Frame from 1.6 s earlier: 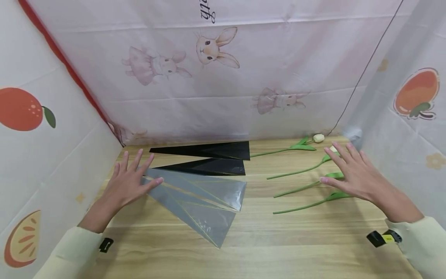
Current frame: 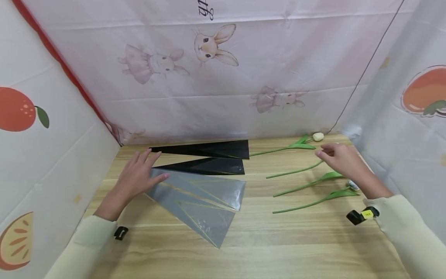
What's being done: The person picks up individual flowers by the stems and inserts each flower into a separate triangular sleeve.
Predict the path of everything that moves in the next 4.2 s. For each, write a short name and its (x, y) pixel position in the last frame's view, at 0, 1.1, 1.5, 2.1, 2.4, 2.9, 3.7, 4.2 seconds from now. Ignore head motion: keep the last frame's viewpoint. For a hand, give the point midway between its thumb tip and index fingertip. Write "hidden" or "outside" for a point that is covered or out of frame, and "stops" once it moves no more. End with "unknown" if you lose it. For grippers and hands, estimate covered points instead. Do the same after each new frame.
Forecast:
left hand: (162, 163) (182, 159) (192, 158) (204, 154) (211, 152) (223, 152) (236, 156) (239, 158)
right hand: (314, 149) (306, 143) (299, 143) (283, 148) (278, 151) stops

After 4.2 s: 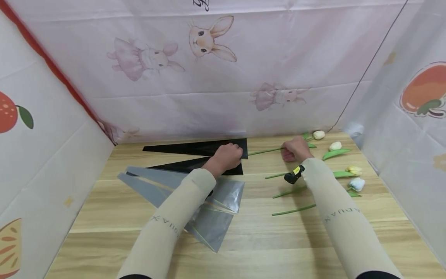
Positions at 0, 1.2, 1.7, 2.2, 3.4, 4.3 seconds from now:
cream tulip with green stem: (288, 146) (290, 147) (290, 148) (291, 147) (293, 144) (294, 136)
right hand: (279, 149) (280, 149) (282, 149) (283, 148) (283, 145) (282, 139)

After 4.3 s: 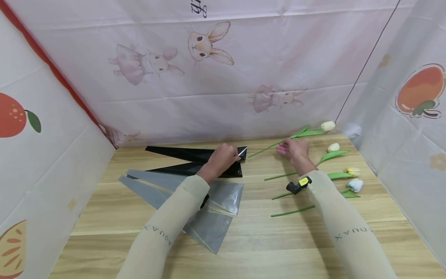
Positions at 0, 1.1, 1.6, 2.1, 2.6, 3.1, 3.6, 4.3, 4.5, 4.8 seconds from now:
cream tulip with green stem: (291, 137) (285, 133) (280, 130) (272, 128) (267, 128) (261, 129) (253, 132) (245, 137) (245, 138) (248, 143)
black triangular sleeve: (203, 155) (201, 155) (200, 156) (196, 157) stops
left hand: (234, 159) (233, 157) (232, 155) (230, 152) (229, 150) (232, 149) (232, 148) stops
right hand: (280, 140) (273, 135) (266, 133) (260, 131) (255, 131) (249, 133) (243, 138) (239, 142) (241, 145) (242, 145)

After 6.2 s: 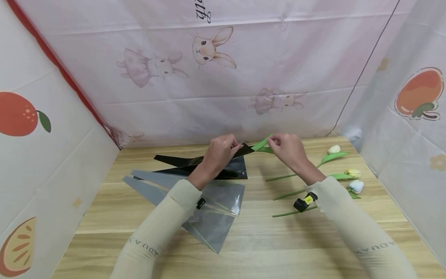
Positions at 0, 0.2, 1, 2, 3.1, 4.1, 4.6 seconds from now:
cream tulip with green stem: (255, 148) (255, 148) (255, 149) (255, 151) (250, 153) (237, 156) (230, 158)
left hand: (236, 148) (236, 147) (236, 147) (240, 150) (244, 154) (243, 151) (241, 150)
right hand: (265, 141) (269, 143) (271, 149) (268, 146) (253, 148) (246, 149) (251, 147)

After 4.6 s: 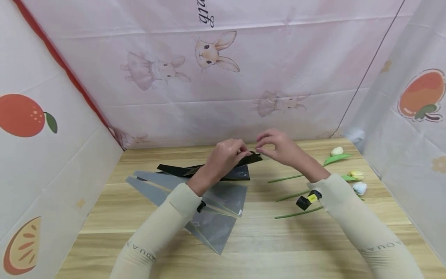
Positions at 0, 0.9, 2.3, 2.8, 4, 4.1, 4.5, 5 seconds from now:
cream tulip with green stem: (233, 161) (233, 164) hidden hidden (200, 156) stops
black triangular sleeve: (201, 170) (203, 171) (203, 170) (198, 159) (192, 158) stops
left hand: (245, 154) (248, 155) (248, 154) (238, 145) (231, 153) (231, 153) (231, 155) (233, 158)
right hand: (254, 150) (272, 160) (258, 161) (264, 162) (282, 170) (282, 170) stops

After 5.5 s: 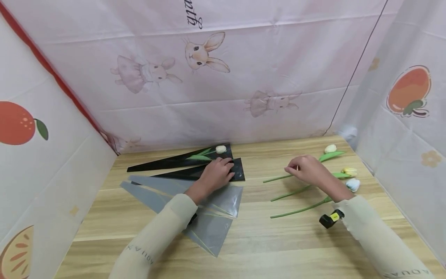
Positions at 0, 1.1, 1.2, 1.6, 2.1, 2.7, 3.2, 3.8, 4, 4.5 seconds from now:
cream tulip with green stem: (292, 175) (292, 175) (292, 175) (292, 175) (292, 175) (301, 177) (293, 170) (309, 182) (315, 187) (315, 185)
left hand: (231, 169) (234, 179) (233, 179) (232, 179) (231, 181) (232, 181) (232, 173) stops
right hand: (283, 170) (292, 170) (294, 170) (301, 168) (306, 172) (307, 171) (307, 170) (309, 170) stops

